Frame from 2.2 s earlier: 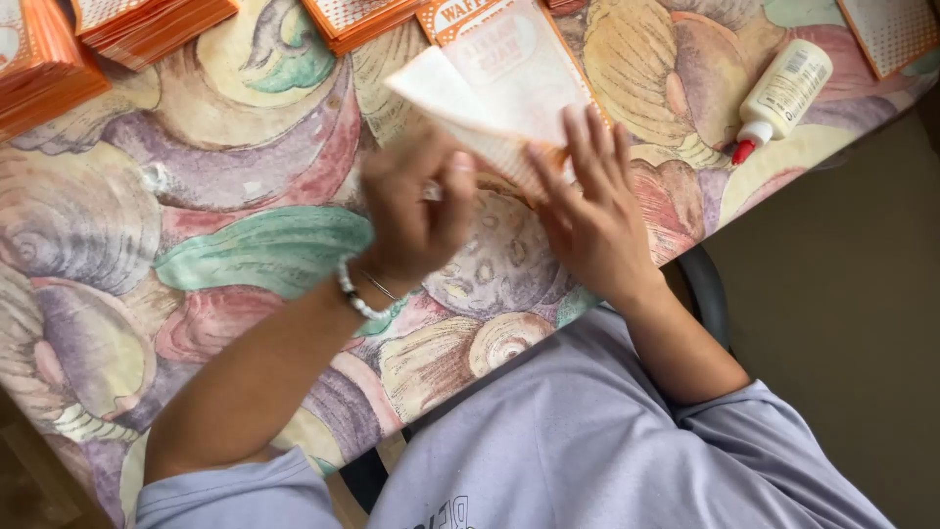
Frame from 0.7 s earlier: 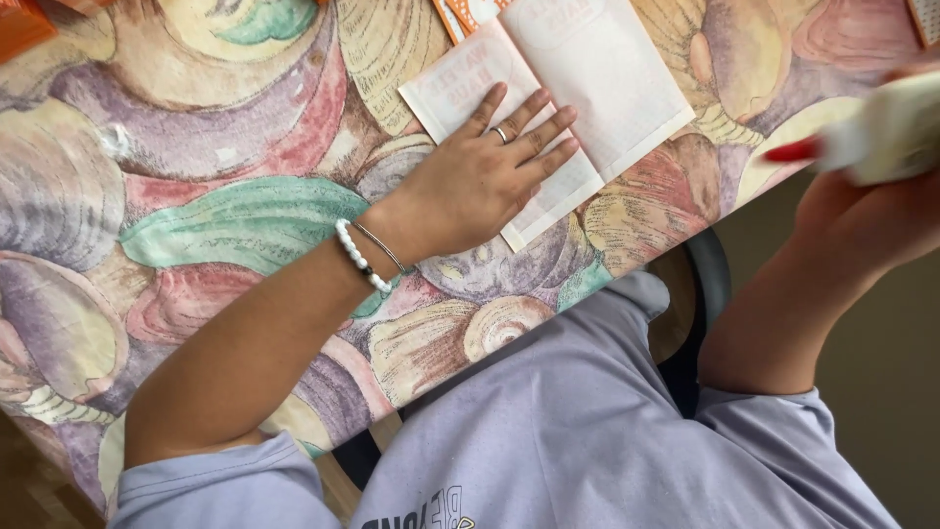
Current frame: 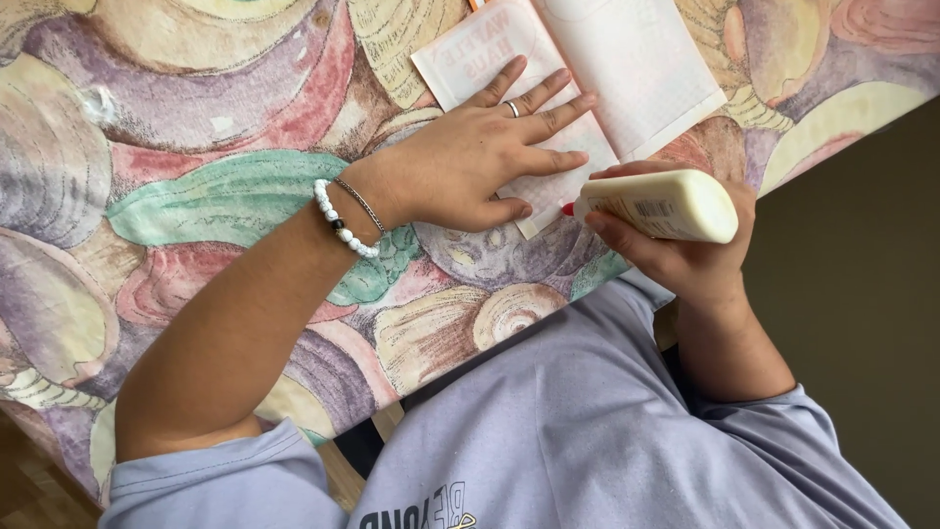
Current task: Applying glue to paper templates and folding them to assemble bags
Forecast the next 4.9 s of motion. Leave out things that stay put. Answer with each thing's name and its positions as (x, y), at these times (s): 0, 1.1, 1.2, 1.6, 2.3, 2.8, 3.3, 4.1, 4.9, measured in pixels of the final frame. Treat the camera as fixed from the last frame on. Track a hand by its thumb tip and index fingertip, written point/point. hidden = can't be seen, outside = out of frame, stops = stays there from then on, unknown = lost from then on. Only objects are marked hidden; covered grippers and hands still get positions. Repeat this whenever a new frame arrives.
white glue bottle with red nozzle: (656, 206) (642, 219) (688, 193) (629, 228) (726, 180) (726, 182) (790, 145) (814, 185) (660, 247)
orange and white paper bag template: (576, 91) (574, 91) (579, 92) (577, 94) (580, 93) (582, 94) (585, 93) (592, 82) (597, 100)
left hand: (523, 210)/(588, 163) (519, 213)/(587, 160) (521, 210)/(588, 159) (519, 213)/(587, 159) (523, 210)/(590, 158) (526, 212)/(593, 158) (534, 208)/(600, 156) (616, 178)/(650, 118) (572, 222)/(601, 155)
right hand: (591, 220)/(620, 182) (587, 213)/(689, 199) (636, 173)/(665, 190) (578, 221)/(597, 212) (683, 162)/(804, 152) (685, 159)/(776, 134) (750, 126)/(848, 131) (768, 172)/(859, 140) (612, 238)/(641, 214)

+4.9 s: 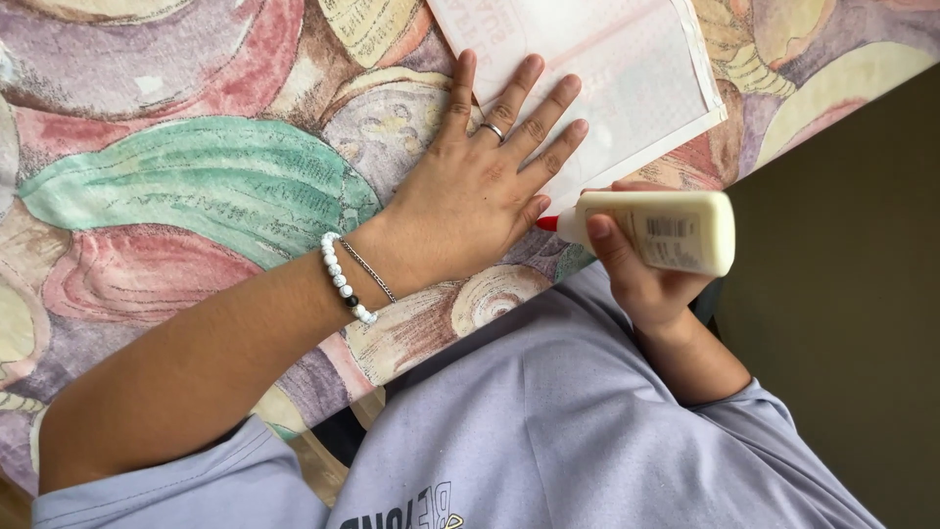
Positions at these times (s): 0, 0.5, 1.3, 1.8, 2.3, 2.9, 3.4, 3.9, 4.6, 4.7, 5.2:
white glue bottle with red nozzle: (651, 228) (687, 211) (807, 149) (819, 135) (853, 130) (893, 94) (896, 48) stops
orange and white paper bag template: (585, 62) (585, 62) (588, 61) (587, 58) (583, 59) (583, 68) (598, 78) (642, 118) (579, 254) (585, 260) (616, 92)
left hand: (556, 200)/(588, 125) (553, 205)/(588, 128) (557, 204)/(592, 124) (557, 206)/(594, 125) (557, 206)/(593, 122) (553, 208)/(585, 135) (533, 195)/(589, 169) (553, 199)/(573, 180) (564, 176)/(580, 194) (564, 186)/(580, 190) (526, 101)/(533, 90)
right hand: (599, 217)/(631, 191) (638, 192)/(669, 179) (764, 127)/(872, 124) (785, 113)/(867, 109) (827, 102)/(887, 122) (897, 66)/(909, 85) (676, 32)/(717, 7) (670, 64)/outside (632, 162)/(587, 171) (632, 174)/(591, 166) (703, 68)/outside

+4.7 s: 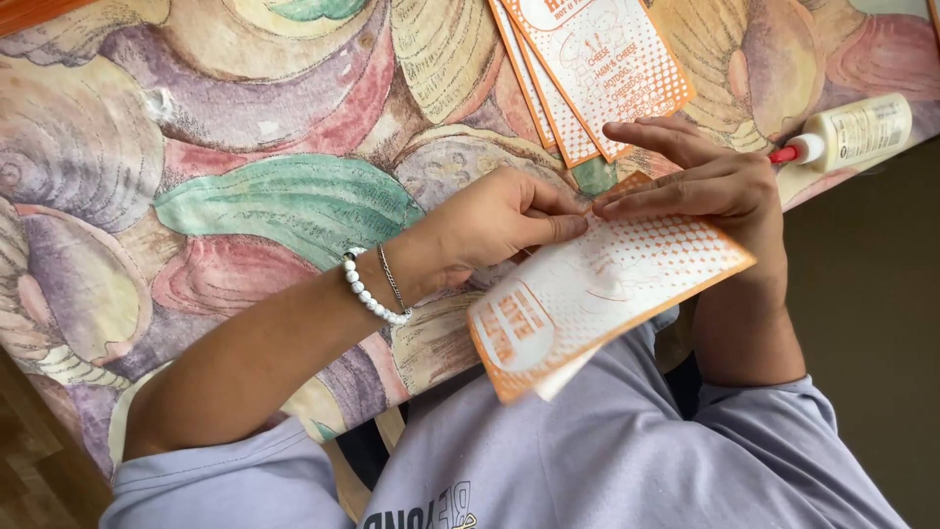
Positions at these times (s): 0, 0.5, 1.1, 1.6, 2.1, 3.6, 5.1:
orange and white paper bag template: (605, 288) (677, 155) (702, 202) (719, 225) (636, 227) (740, 148) (695, 210)
left hand: (589, 227)/(602, 231) (563, 158)/(569, 151) (580, 134)/(578, 103) (579, 136)/(580, 120) (593, 150)/(590, 119) (537, 82)/(531, 86) (576, 292)/(606, 223)
right hand: (646, 217)/(613, 211) (705, 141)/(787, 14) (683, 154)/(821, 31) (690, 135)/(800, 28) (623, 159)/(637, 134) (718, 128)/(835, 40) (777, 156)/(753, 142)

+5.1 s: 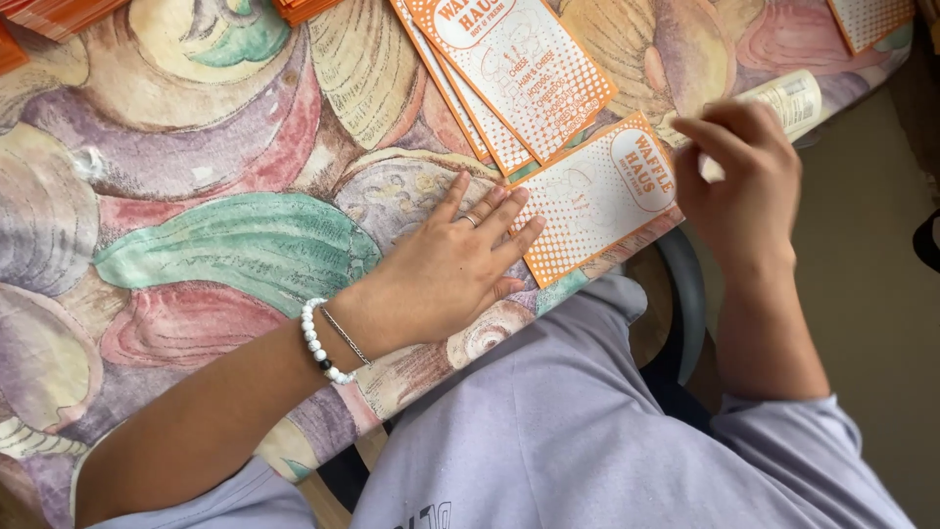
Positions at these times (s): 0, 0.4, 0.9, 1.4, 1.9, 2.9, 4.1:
orange and white paper bag template: (599, 198) (649, 179) (719, 106) (781, 41) outside stops
orange and white paper bag template: (514, 62) (514, 62) (514, 62) (514, 62) (514, 62) (378, 53) (497, 114)
left hand: (525, 291)/(545, 220) (579, 349)/(591, 269) (543, 282)/(555, 223) (541, 278)/(556, 222) (522, 220)/(526, 144) (458, 133)/(466, 88) (476, 186)/(516, 138)
right hand: (698, 137)/(673, 127) (692, 202)/(759, 152) unknown

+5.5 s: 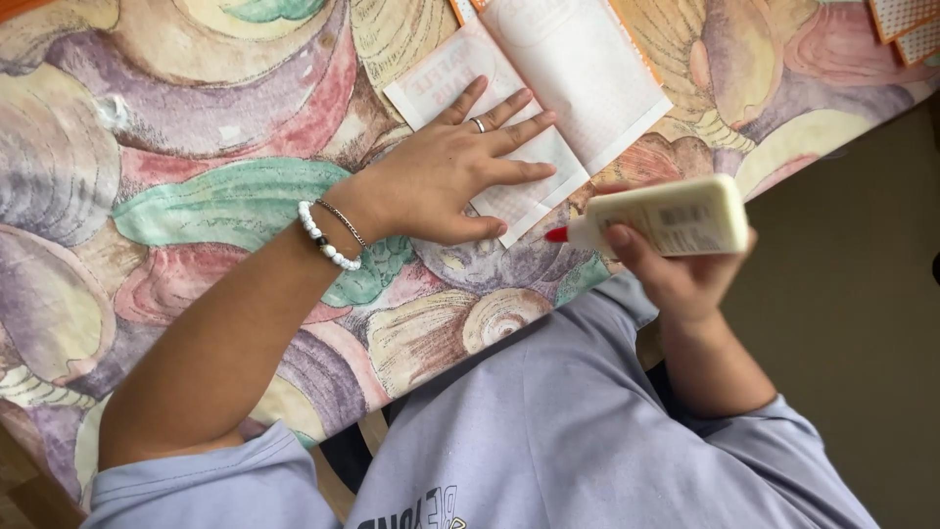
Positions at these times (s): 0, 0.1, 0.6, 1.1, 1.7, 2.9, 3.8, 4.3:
white glue bottle with red nozzle: (661, 219) (629, 213) (660, 187) (659, 189) (663, 191) (652, 201) (631, 218) (640, 197)
right hand: (616, 226)/(644, 189) (587, 221)/(615, 205) (615, 190)/(672, 180) (619, 191)/(690, 193) (625, 180)/(671, 171) (618, 190)/(666, 179) (596, 219)/(637, 199) (613, 188)/(649, 184)

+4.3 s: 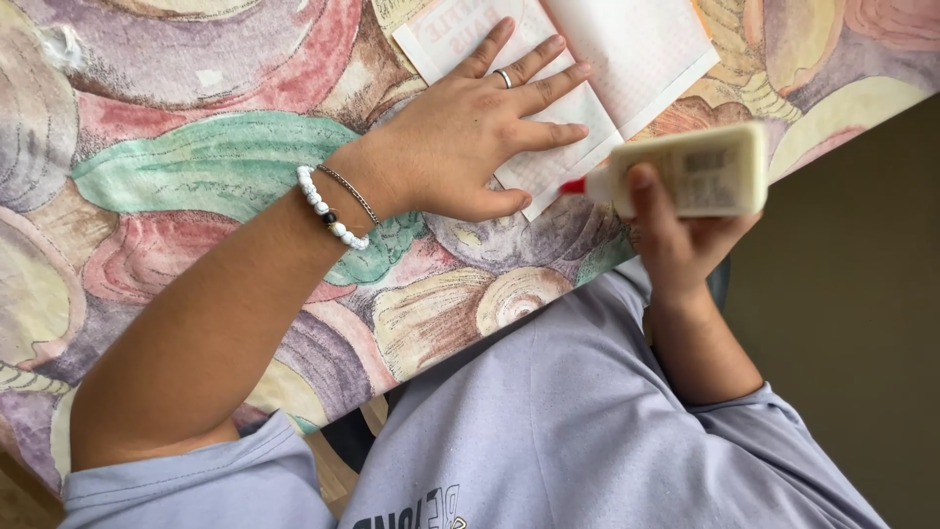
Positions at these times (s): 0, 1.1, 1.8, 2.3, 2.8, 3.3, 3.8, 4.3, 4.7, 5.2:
white glue bottle with red nozzle: (681, 173) (902, 131) (678, 186) (680, 192) (674, 199) (731, 180) (762, 163) (770, 169) (817, 152) (815, 154)
orange and white paper bag template: (567, 59) (598, 63) (614, 52) stops
left hand: (523, 203)/(584, 135) (638, 162)/(687, 61) (569, 189)/(609, 133) stops
right hand: (647, 162)/(687, 158) (928, 122)/(881, 113) (638, 181)/(666, 163) (641, 182)/(689, 165) (638, 186)/(704, 168) (697, 157)/(762, 140) (733, 145)/(796, 153) (746, 149)/(839, 157) (792, 133)/(848, 160) (798, 133)/(845, 163)

